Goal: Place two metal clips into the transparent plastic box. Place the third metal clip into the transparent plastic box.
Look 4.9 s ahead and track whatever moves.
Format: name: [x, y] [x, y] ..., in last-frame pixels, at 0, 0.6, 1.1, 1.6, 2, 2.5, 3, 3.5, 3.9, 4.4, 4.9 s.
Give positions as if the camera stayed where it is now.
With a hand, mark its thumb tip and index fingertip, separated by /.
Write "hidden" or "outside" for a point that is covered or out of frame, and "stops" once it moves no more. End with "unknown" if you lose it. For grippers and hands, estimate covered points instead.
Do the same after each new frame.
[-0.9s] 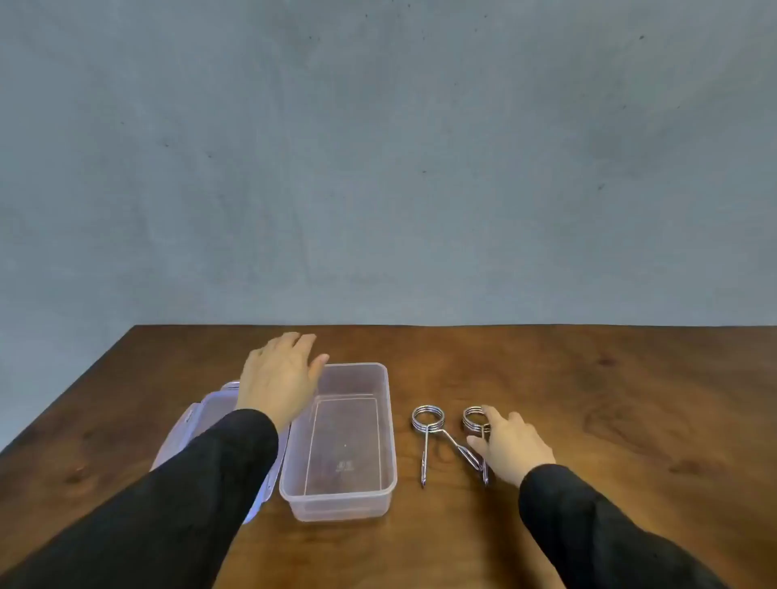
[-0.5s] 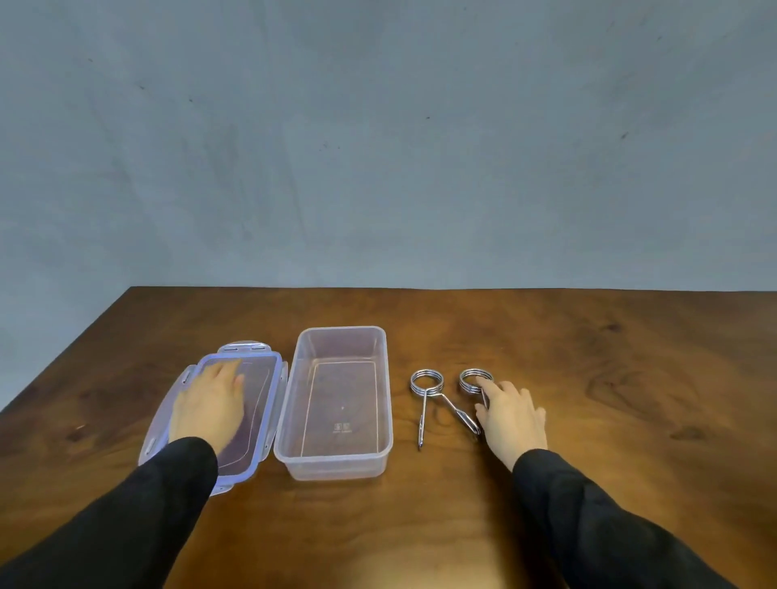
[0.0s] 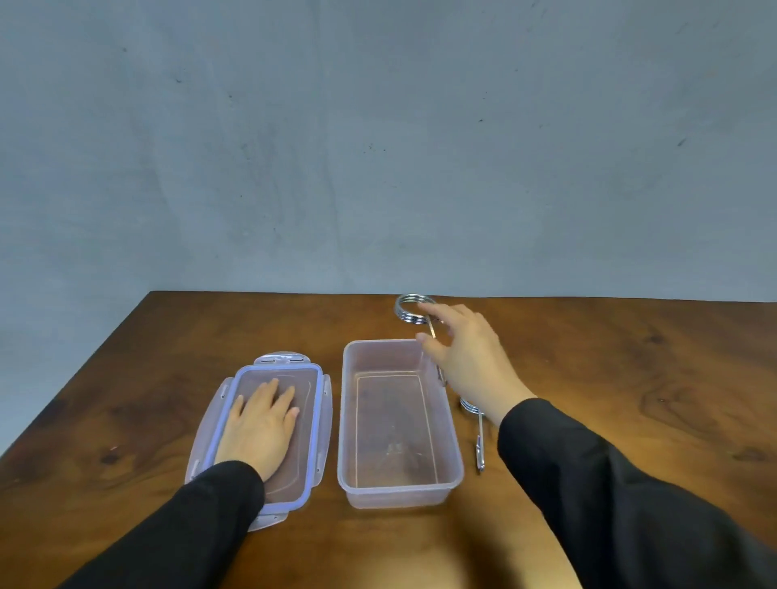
metal spring clip: [429, 323] [377, 395] stops
metal spring clip: [477, 414] [477, 414] [477, 414] [482, 414] [483, 408] [371, 362] [376, 380] stops
right hand: [423, 331]/[421, 303] [367, 402]/[367, 375] [361, 395]/[371, 361] [460, 439]/[487, 389] [474, 421]/[480, 388] [366, 377]/[357, 343] [372, 389]/[363, 361] [374, 397]/[365, 367] [375, 400]/[365, 371] [372, 397]/[366, 376] [366, 390]/[368, 375]

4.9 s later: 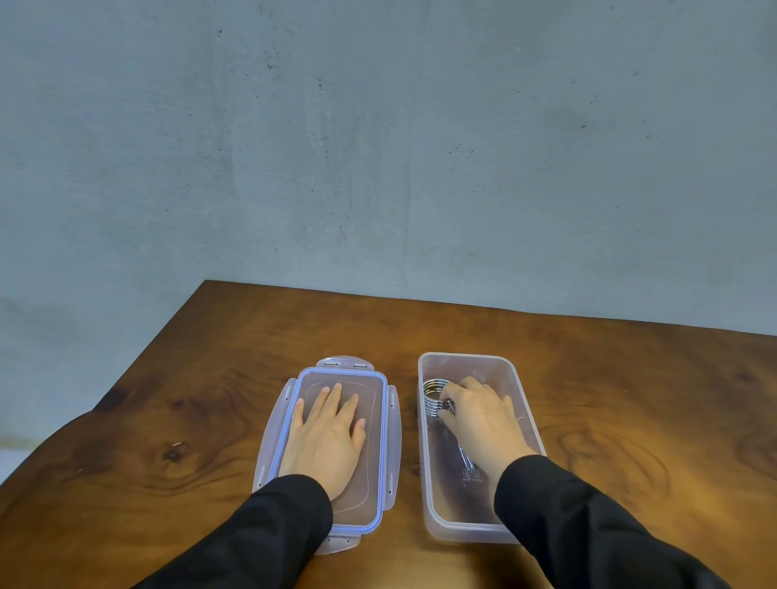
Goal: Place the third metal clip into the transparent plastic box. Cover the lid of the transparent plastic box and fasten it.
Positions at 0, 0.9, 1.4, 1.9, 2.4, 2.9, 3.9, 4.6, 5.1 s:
clear plastic lid with blue rim: [331, 447] [331, 447] [333, 443] [355, 403] [534, 379] [496, 437] [492, 436] [498, 439] [489, 436]
left hand: [361, 415]/[354, 387] [364, 411]/[352, 387] [411, 436]/[388, 426] [356, 340]/[349, 366] [441, 342]/[458, 354] [420, 410]/[415, 443] [444, 433]/[420, 398] [453, 430]/[415, 389] [511, 544]/[482, 452]
right hand: [439, 408]/[439, 390] [496, 380]/[496, 369] [533, 427]/[519, 417] [537, 428]/[525, 415] [605, 375]/[566, 411] [550, 419]/[577, 459] [538, 438]/[523, 408] [551, 424]/[557, 388] [467, 365]/[469, 346]

